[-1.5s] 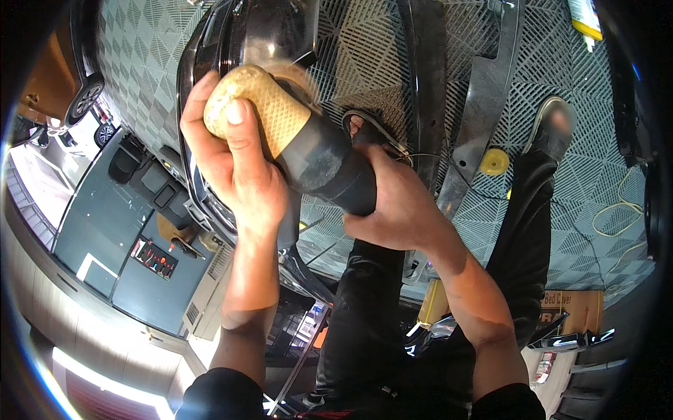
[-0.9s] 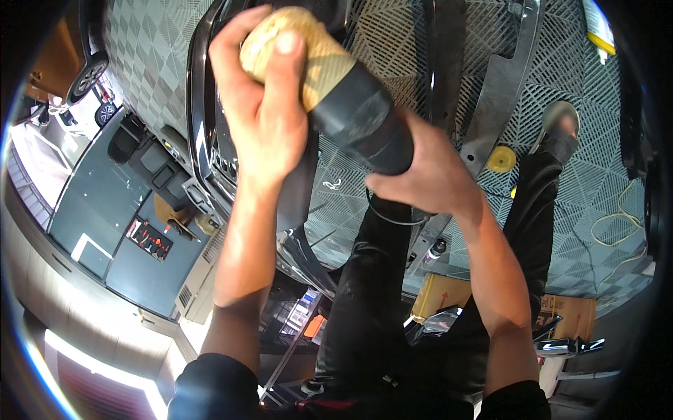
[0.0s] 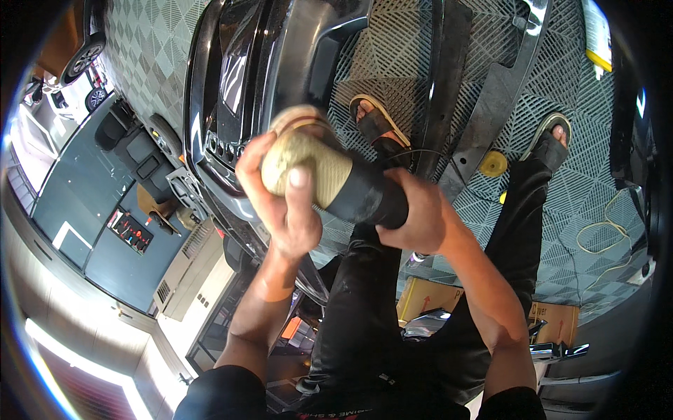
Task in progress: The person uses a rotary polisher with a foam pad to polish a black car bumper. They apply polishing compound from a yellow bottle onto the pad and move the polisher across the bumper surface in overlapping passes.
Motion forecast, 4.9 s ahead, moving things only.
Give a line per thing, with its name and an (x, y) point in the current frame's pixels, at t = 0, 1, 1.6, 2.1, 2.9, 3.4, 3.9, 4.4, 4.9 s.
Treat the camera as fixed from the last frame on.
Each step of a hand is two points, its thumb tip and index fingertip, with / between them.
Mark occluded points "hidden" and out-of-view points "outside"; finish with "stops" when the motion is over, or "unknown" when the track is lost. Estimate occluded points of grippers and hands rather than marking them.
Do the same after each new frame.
black and yellow rotary polisher: (342, 183) (342, 227) (379, 152) (361, 202) (328, 210) (351, 161) (355, 163) (344, 202) (343, 213)
left hand: (297, 170)/(264, 130) (314, 245)/(277, 211) (346, 127)/(294, 116) (325, 200)/(279, 184) (303, 222)/(263, 200) (257, 222)/(293, 174) (260, 219)/(287, 172) (265, 219)/(297, 164) (265, 220)/(303, 182)
right hand: (384, 226)/(385, 180) (384, 249)/(378, 205) (415, 200)/(418, 159) (402, 243)/(406, 193) (360, 252)/(362, 182) (352, 221)/(358, 139) (352, 217)/(356, 149) (353, 246)/(357, 178) (348, 255)/(354, 183)

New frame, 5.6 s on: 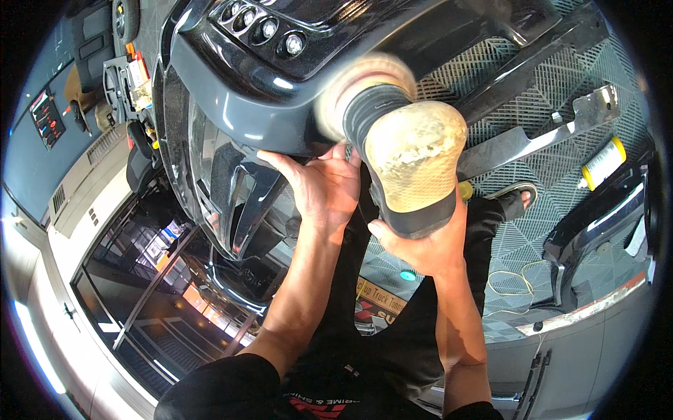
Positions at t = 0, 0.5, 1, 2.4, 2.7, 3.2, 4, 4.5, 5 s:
black and yellow rotary polisher: (405, 178) (397, 179) (455, 137) (483, 94) (481, 83) (462, 97) (534, 53) (496, 65) (528, 43)
left hand: (249, 153)/(325, 117) (250, 156)/(329, 109) (251, 149)/(302, 106) (246, 150)/(290, 110) (247, 149)/(291, 111) (243, 150)/(292, 114) (244, 150)/(291, 113) stops
right hand: (372, 228)/(418, 152) (371, 231)/(409, 161) (420, 185)/(446, 133) (440, 133)/(462, 91) (435, 124)/(462, 80) (427, 145)/(457, 96) (504, 62)/(506, 53) (463, 105)/(478, 65) (497, 66)/(501, 43)

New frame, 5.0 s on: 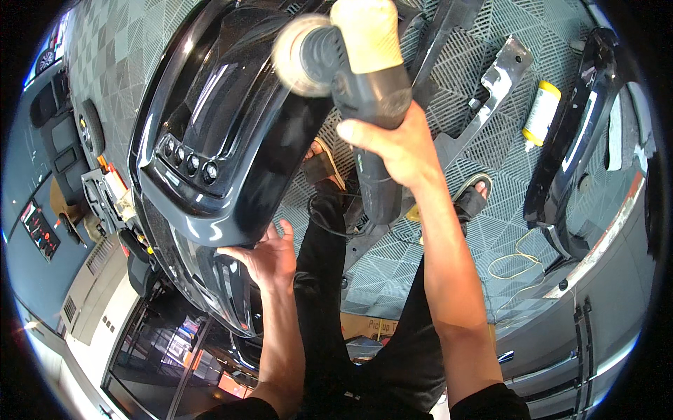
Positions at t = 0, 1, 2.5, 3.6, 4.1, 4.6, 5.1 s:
black and yellow rotary polisher: (368, 84) (316, 211) (336, 210) (295, 227) (305, 216) (295, 226) (271, 229)
left hand: (213, 250)/(235, 212) (212, 245)/(240, 207) (361, 257)/(338, 197) (300, 292)/(292, 219) (293, 289)/(300, 219) (277, 306)/(289, 236) (275, 287)/(198, 281)
right hand: (339, 131)/(351, 97) (315, 256)/(329, 199) (362, 259)/(347, 191) (335, 274)/(315, 209) (366, 279)/(343, 232) (355, 275)/(335, 229) (351, 287)/(339, 239)

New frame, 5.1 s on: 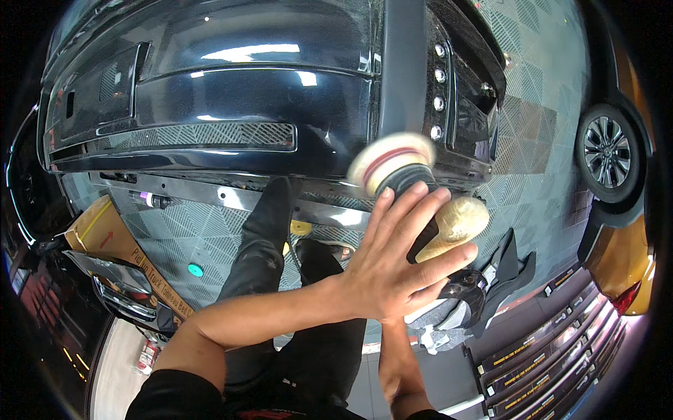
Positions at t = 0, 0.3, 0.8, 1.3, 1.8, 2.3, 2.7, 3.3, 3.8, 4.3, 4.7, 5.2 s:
black and yellow rotary polisher: (429, 226) (424, 238) (431, 222) (421, 239) (421, 222) (429, 191) (432, 215) (448, 165) (459, 183) (463, 105) (475, 119) (480, 48)
left hand: (439, 275)/(469, 247) (432, 281)/(469, 259) (443, 270)/(480, 241) (433, 275)/(461, 257) (441, 265)/(477, 233) (450, 235)/(487, 192) (451, 266)/(487, 219) (479, 168)/(506, 113) (492, 187)/(511, 133) (486, 96)/(509, 56) (502, 112)/(517, 72) (505, 36)/(508, 11)
right hand: (355, 277)/(372, 239) (354, 274)/(370, 237) (351, 277)/(366, 241) (353, 274)/(367, 240) (360, 285)/(373, 254) (363, 298)/(372, 258) (365, 314)/(379, 270) (385, 284)/(395, 220) (404, 296)/(400, 233) (418, 220)/(409, 174) (441, 230)/(413, 190) (481, 129)/(433, 126)

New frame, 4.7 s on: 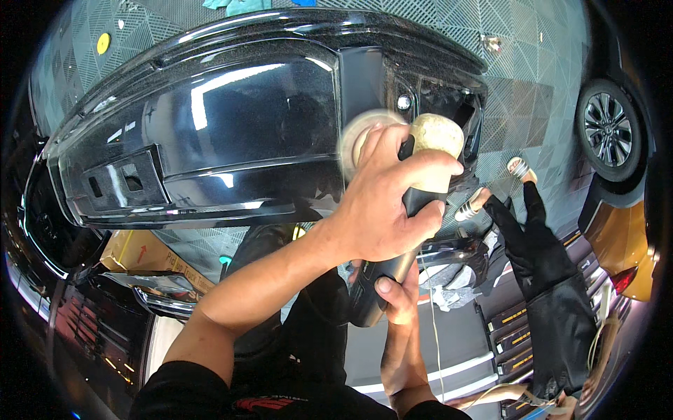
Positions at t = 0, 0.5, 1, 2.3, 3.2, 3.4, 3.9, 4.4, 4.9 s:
black and yellow rotary polisher: (415, 202) (425, 147) (423, 132) (409, 129) (419, 139) (408, 124) (419, 140) (406, 123) (427, 143)
left hand: (431, 208)/(453, 172) (449, 139)/(462, 102) (445, 121)/(454, 81) (431, 119)/(438, 75) (442, 134)/(446, 90) (431, 113)/(436, 70) (443, 133)/(448, 91) (431, 112)/(434, 68) (450, 140)/(455, 99)
right hand: (378, 283)/(379, 233) (399, 240)/(390, 194) (403, 231)/(388, 186) (388, 230)/(391, 188) (398, 241)/(392, 203) (390, 225)/(387, 192) (399, 242)/(390, 204) (385, 229)/(383, 188) (404, 243)/(393, 208)

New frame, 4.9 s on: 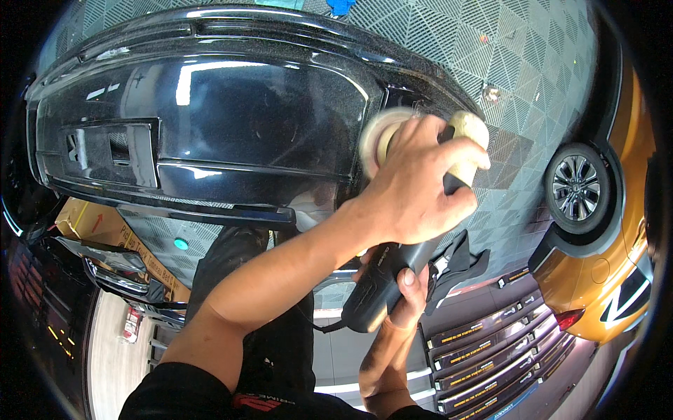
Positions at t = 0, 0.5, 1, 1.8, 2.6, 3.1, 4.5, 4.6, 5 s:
black and yellow rotary polisher: (440, 191) (436, 172) (409, 234) (357, 236) (346, 259) (328, 260) (347, 233) (346, 231) (350, 229)
left hand: (461, 195)/(475, 163) (467, 170)/(485, 141) (423, 245)/(444, 220) (419, 206)/(426, 157) (371, 277)/(384, 256) (380, 286)/(382, 245) (426, 159)/(405, 151) (426, 156)/(405, 150) (434, 155)/(414, 152)
right hand: (406, 271)/(389, 234) (403, 246)/(387, 209) (370, 295)/(364, 256) (303, 294)/(334, 233) (294, 285)/(306, 254) (276, 287)/(299, 246) (301, 311)/(322, 226) stops

